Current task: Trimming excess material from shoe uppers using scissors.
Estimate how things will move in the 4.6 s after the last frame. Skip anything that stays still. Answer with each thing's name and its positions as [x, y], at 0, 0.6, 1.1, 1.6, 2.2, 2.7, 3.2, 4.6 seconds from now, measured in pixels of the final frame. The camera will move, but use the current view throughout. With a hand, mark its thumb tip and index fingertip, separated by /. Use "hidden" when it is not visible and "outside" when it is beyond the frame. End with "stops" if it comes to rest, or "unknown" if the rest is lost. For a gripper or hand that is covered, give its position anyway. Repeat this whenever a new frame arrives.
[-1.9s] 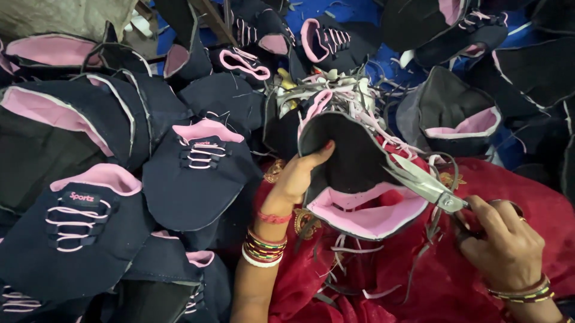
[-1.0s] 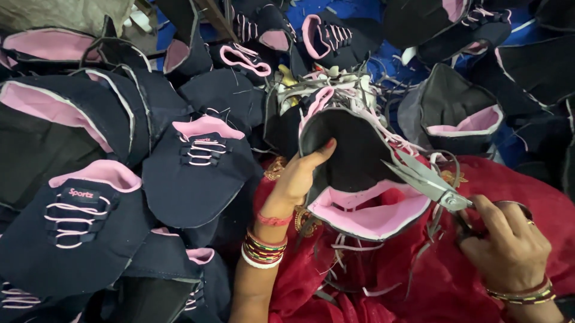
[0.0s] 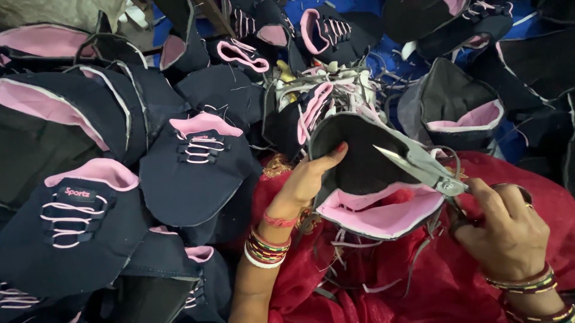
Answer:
large metal scissors: [447, 185] [451, 183] [450, 184] [455, 187] [459, 192] [448, 198] [465, 182] [450, 204]
navy shoe upper with pink lining: [373, 177] [371, 180] [378, 191] [372, 201] [362, 214] [354, 224] [353, 213] [350, 212]
left hand: [340, 149]/[350, 140] [340, 151]/[350, 139] [349, 172]/[358, 154] [356, 169]/[367, 156] [362, 185]/[370, 176] [365, 202]/[356, 201] [361, 193]/[365, 187] [326, 183]/[328, 158]
right hand: [465, 211]/[473, 181] [475, 210]/[477, 181] [472, 209]/[480, 183] [478, 211]/[485, 186] [486, 226]/[495, 224] [480, 234]/[482, 226] [443, 220]/[464, 186] [469, 232]/[473, 203]

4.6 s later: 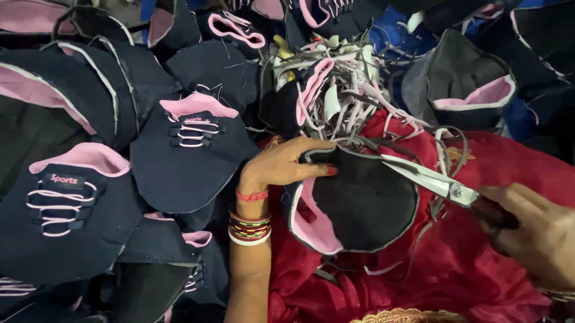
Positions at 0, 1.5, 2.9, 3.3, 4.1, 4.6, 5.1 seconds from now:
large metal scissors: [458, 193] [447, 202] [434, 196] [482, 102] [537, 55] [514, 68] [408, 106]
navy shoe upper with pink lining: [353, 202] [359, 229] [367, 245] [67, 56] hidden hidden hidden
navy shoe upper with pink lining: [469, 81] [469, 81] [469, 81] [469, 81] [387, 56] [386, 68] [377, 103]
navy shoe upper with pink lining: [296, 97] [296, 97] [296, 97] [296, 97] [296, 97] [296, 80] [295, 63]
left hand: [328, 172]/[330, 145] [349, 201]/[363, 188] [365, 207]/[361, 196] [25, 153]/[7, 123] [360, 139]/[370, 106] [319, 116]/[311, 104] [321, 117]/[334, 89]
right hand: [478, 222]/[483, 192] [486, 229]/[478, 198] [484, 229]/[458, 192] [481, 132]/[497, 122] [451, 119]/[468, 113] [449, 118]/[449, 104] [390, 135]/[397, 113]

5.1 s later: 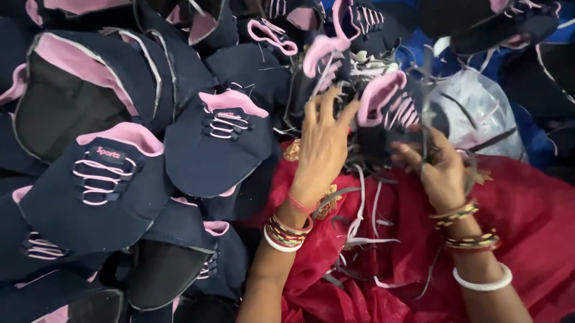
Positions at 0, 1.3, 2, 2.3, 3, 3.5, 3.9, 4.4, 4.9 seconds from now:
large metal scissors: [426, 121] [414, 154] [417, 150] [412, 151] [409, 153] [411, 152] [405, 157] [420, 150] [471, 132]
navy shoe upper with pink lining: [395, 117] [399, 108] [404, 110] [404, 109] [405, 111] [408, 111] [407, 113] [405, 112] [402, 110]
navy shoe upper with pink lining: [322, 72] [337, 37] stops
left hand: [341, 125]/[355, 98] [367, 108]/[377, 101] [375, 107]/[375, 89] [368, 105]/[375, 94] [366, 107]/[374, 101] [365, 109]/[376, 102] [389, 104]/[383, 93] [346, 84]/[353, 70] [359, 94]/[369, 85]
right hand: [406, 147]/[414, 127] [418, 180]/[432, 159] [410, 177]/[431, 161] [416, 176]/[430, 159] [427, 188]/[427, 160] [430, 188]/[429, 157] [429, 194]/[423, 163] [420, 174]/[437, 155] [451, 160]/[466, 151]

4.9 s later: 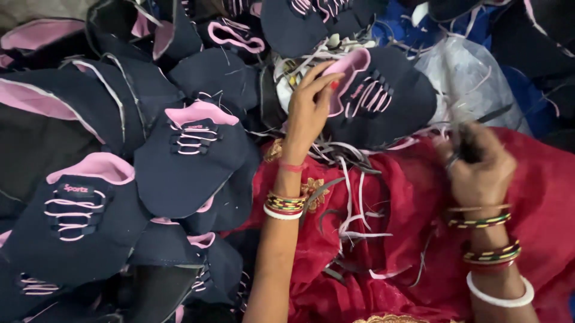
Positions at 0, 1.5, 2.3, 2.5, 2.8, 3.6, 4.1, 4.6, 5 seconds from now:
large metal scissors: [456, 112] [397, 147] [396, 147] [395, 147] [393, 147] [397, 151] [392, 149] [387, 148] [386, 148]
navy shoe upper with pink lining: [379, 97] [365, 136] [365, 138] stops
left hand: [332, 85]/[340, 75] [338, 115]/[344, 107] [335, 122]/[346, 106] [337, 120]/[336, 116] [336, 121]/[337, 120] [332, 124]/[330, 119] [330, 130]/[331, 120] [327, 129]/[332, 125] [327, 124]/[328, 121]
right hand: [436, 144]/[452, 132] [423, 182]/[420, 151] [422, 177]/[416, 153] [423, 177]/[416, 152] [426, 171]/[415, 149] [435, 175]/[423, 154] [426, 165]/[416, 150] [422, 161]/[413, 152] [421, 163]/[411, 151]

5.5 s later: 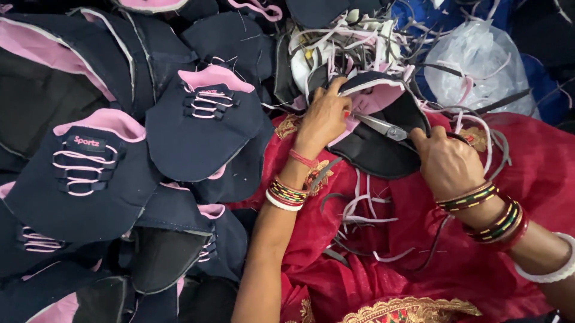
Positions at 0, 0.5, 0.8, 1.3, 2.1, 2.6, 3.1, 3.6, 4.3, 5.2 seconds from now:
large metal scissors: [395, 133] [393, 134] [394, 134] [394, 133] [461, 141] [413, 77] [494, 18] [422, 95] [423, 89] [520, 105]
navy shoe upper with pink lining: [379, 124] [378, 125] [379, 124] [380, 123] [380, 123] [381, 125] [486, 123] [390, 153] [367, 150] [438, 112]
navy shoe upper with pink lining: [323, 9] [323, 9] [323, 9] [323, 9] [323, 9] [323, 9] [323, 9] [323, 9] outside [333, 23]
left hand: [340, 114]/[346, 112] [337, 117]/[342, 116] [338, 118]/[345, 114] [337, 109]/[337, 106] [265, 62]/[266, 48] [356, 111]/[355, 103] [408, 193]/[437, 179] [375, 123]/[380, 97] [280, 10]/outside outside
right hand: [426, 146]/[421, 140] [423, 147]/[424, 144] [426, 146]/[425, 142] [428, 148]/[424, 138] [470, 173]/[478, 147] [405, 115]/[424, 99] [437, 107]/[454, 74] [408, 142]/[408, 110] [389, 126]/[406, 114] [478, 109]/[495, 110]

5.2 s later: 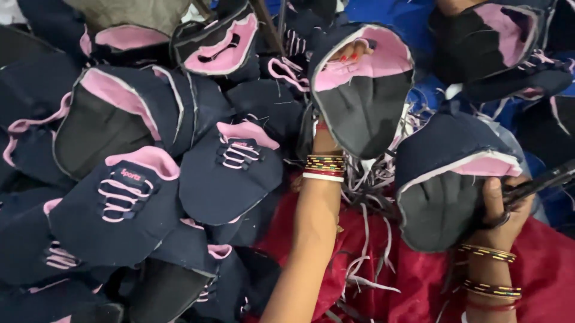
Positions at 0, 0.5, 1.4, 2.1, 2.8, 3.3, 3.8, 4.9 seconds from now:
large metal scissors: [535, 186] [524, 175] [449, 160] [508, 189] [525, 191] [484, 173] [445, 156] [413, 170]
navy shoe upper with pink lining: [454, 179] [443, 182] [386, 204] [435, 184] [451, 179] [476, 179] [388, 195] [332, 185]
navy shoe upper with pink lining: [362, 88] [420, 85] [411, 88] [396, 96] [381, 104] [374, 108] stops
navy shoe upper with pink lining: [218, 43] [218, 43] [209, 33] [422, 55] [422, 83] stops
left hand: [350, 43]/[368, 38] [390, 102]/[402, 83] [201, 21]/[156, 5] [347, 38]/[324, 19] [396, 136]/[408, 125] [394, 134]/[415, 100] [369, 157]/[373, 140] [307, 126]/[334, 120]
right hand: [493, 183]/[509, 186] [483, 180]/[496, 184] [414, 179]/[430, 181] [477, 182]/[496, 184] [499, 181]/[515, 187] [511, 185]/[506, 182] [416, 177]/[428, 174] [417, 188]/[430, 173]

